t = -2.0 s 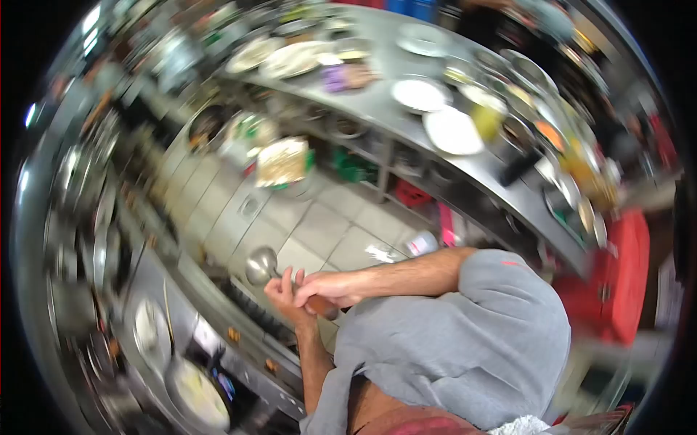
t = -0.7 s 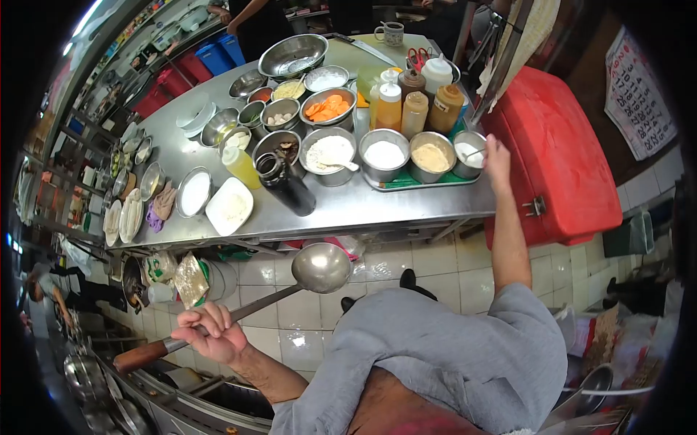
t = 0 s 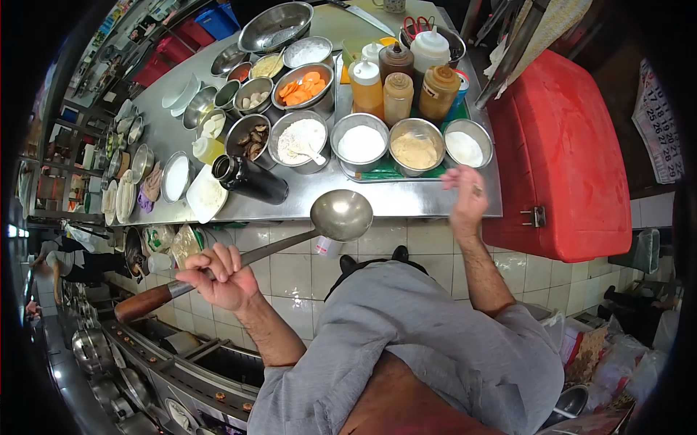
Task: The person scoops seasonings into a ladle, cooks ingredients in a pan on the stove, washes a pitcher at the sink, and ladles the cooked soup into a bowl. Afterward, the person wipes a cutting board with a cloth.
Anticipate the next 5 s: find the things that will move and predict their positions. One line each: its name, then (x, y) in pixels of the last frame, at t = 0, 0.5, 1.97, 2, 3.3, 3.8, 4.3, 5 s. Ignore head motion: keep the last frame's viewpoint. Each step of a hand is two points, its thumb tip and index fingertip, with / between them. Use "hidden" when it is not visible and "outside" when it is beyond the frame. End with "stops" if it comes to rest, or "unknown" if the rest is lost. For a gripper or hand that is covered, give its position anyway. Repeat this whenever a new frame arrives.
steel ladle with wooden handle: (267, 250) (252, 239) (291, 224) (290, 224) (299, 209) (321, 210) (332, 213) (371, 211)
small metal seasoning spoon: (409, 151) (364, 155) (428, 166) (429, 166) (446, 163) (477, 159) (475, 164) (498, 175)
left hand: (178, 280)/(203, 264) (172, 265)/(197, 253) (199, 233)/(230, 228) (199, 233)/(231, 227) (206, 214)/(240, 205) (223, 208)/(258, 202) (233, 214)/(271, 209) (272, 207)/(315, 203)
right hand: (463, 175)/(455, 167) (385, 164)/(380, 164) (448, 168)/(440, 169) (451, 167)/(443, 168) (474, 165)/(463, 165) (490, 175)/(484, 170) (496, 174)/(487, 171) (526, 199)/(517, 194)

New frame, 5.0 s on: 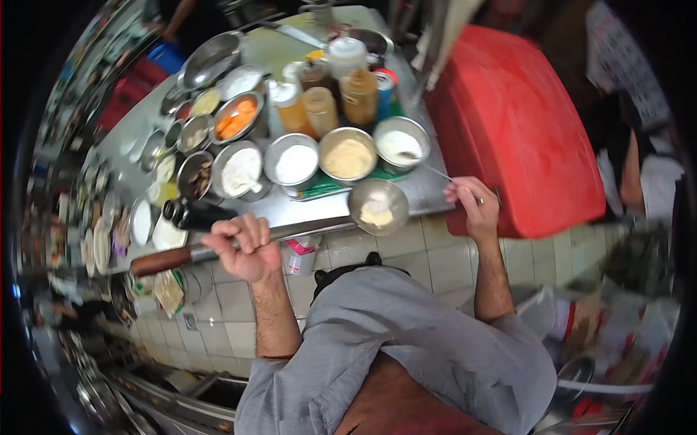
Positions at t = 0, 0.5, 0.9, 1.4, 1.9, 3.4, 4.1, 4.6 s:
steel ladle with wooden handle: (289, 231) (214, 325) (176, 397) outside outside outside outside outside
small metal seasoning spoon: (428, 166) (417, 140) stops
left hand: (201, 243)/(233, 234) (176, 338)/(194, 326) (168, 418)/(171, 405) (169, 429)/outside outside outside outside outside
right hand: (464, 185)/(454, 182) (437, 137)/(448, 130) (260, 199)/(258, 187) outside outside outside outside outside

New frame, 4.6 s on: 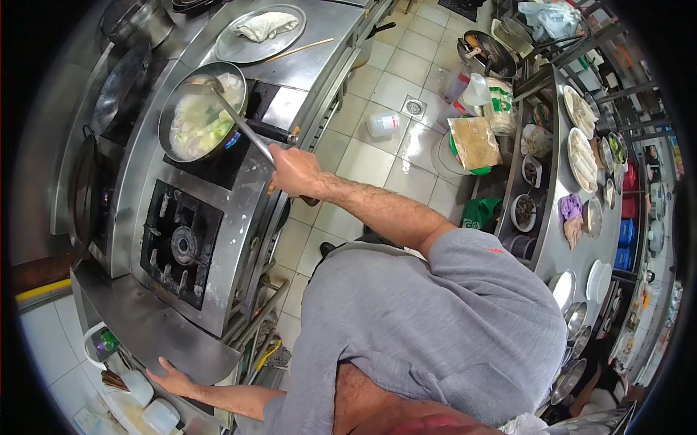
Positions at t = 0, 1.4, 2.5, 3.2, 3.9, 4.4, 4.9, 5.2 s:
translucent plastic pitcher: (383, 125) (383, 125) (398, 75) (437, 177) (467, 356) (451, 391) (307, 423) (243, 417)
left hand: (158, 357)/(146, 369) (403, 81)/(401, 77) (385, 80)/(385, 79) (447, 166)/(451, 162) (462, 344)/(464, 342) (445, 363)/(446, 362) outside outside
right hand: (279, 175)/(280, 162) (545, 147)/(560, 147) (543, 154)/(561, 154) (537, 158)/(554, 168) (325, 341)/(317, 344) (339, 359)/(330, 361) (263, 433)/(253, 429) (201, 434)/(195, 428)

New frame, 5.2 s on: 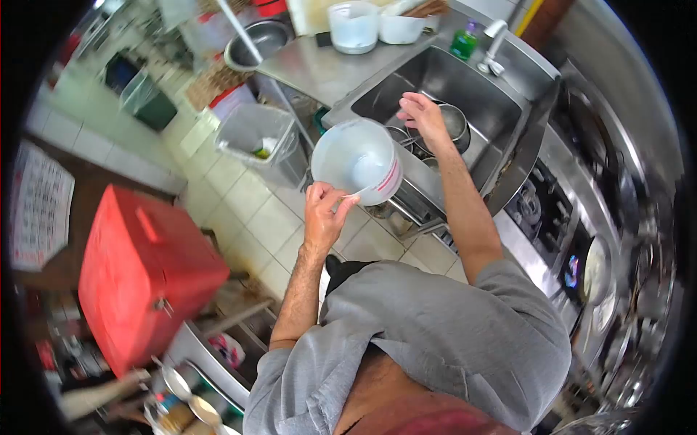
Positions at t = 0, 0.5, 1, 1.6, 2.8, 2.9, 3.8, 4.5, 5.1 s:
translucent plastic pitcher: (357, 162) (417, 67) (457, 26) (463, 31) (461, 78) (459, 82) (468, 90) (474, 88) (461, 81)
left hand: (354, 200)/(345, 196) (408, 92)/(403, 86) (453, 39)/(447, 36) (456, 48)/(450, 43) (466, 77)/(467, 74) (471, 74)/(472, 72) (450, 101)/(451, 97) (466, 93)/(465, 89) (465, 89)/(462, 85)
right hand: (403, 102)/(404, 96) (476, 75)/(478, 77) (475, 15)/(479, 18) (498, 51)/(505, 58) (459, 91)/(461, 92) (464, 89)/(463, 93) (465, 89)/(466, 72) (471, 69)/(470, 66) (472, 73)/(469, 69)

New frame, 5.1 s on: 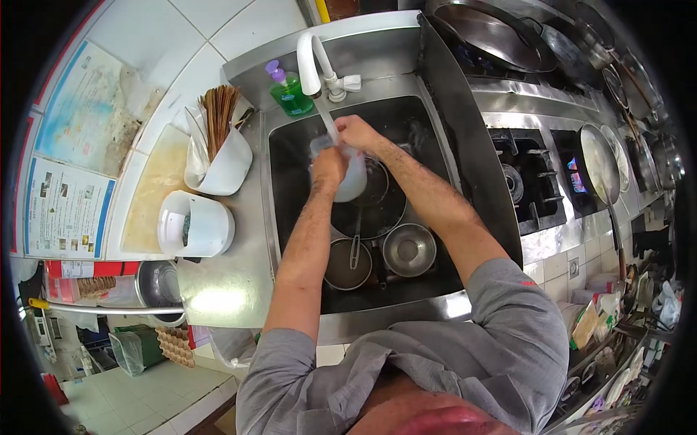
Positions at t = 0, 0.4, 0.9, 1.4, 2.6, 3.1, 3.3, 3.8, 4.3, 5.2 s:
steel ladle with wooden handle: (612, 217) (612, 217) (612, 217) (612, 217) (612, 217) (612, 217) (612, 217) (612, 217) (612, 217) (625, 239)
translucent plastic pitcher: (342, 170) (353, 172) (396, 237) (383, 250) (480, 431) (467, 430) (470, 432) hidden hidden hidden
left hand: (350, 160)/(343, 156) (359, 165)/(353, 165) (357, 230)/(364, 230) (345, 240)/(357, 236) (466, 380)/(476, 372) (436, 340)/(433, 336) (472, 346)/(470, 341) (539, 303)/(537, 294) (514, 294)/(508, 290) (622, 236)/(620, 242)
right hand: (339, 135)/(331, 132) (355, 90)/(358, 73) (348, 71)/(347, 82) (411, 178)/(407, 169) (465, 429)/(465, 430) outside/(462, 434) (465, 434)/(464, 433) (534, 373)/(535, 371) (637, 265)/(628, 264) (636, 288)/(638, 272)

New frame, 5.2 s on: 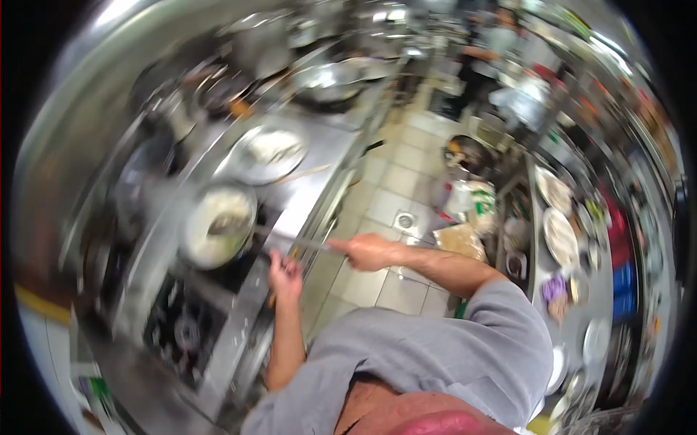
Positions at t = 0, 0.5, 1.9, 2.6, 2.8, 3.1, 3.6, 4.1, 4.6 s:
steel ladle with wooden handle: (289, 239) (266, 224) (269, 210) (269, 242) (277, 232) (273, 223) (257, 209) (256, 212) (260, 219)
frying pan of soup with black handle: (219, 225) (215, 220) (210, 224) (210, 224) (210, 224) (210, 224) (208, 228) stops
left hand: (270, 252)/(279, 257) (264, 267)/(265, 273) (297, 346)/(304, 354) (291, 342)/(292, 346) (293, 340)/(296, 345) (259, 288)/(282, 277) (264, 265)/(264, 272) (274, 257)/(275, 263) (277, 316)/(290, 317)
right hand: (353, 261)/(331, 245) (325, 254)/(306, 235) (309, 232)/(293, 215) (343, 250)/(318, 235) (353, 238)/(327, 226) (339, 235)/(315, 222) (299, 226)/(280, 209) (318, 210)/(292, 203) (287, 243)/(276, 228)

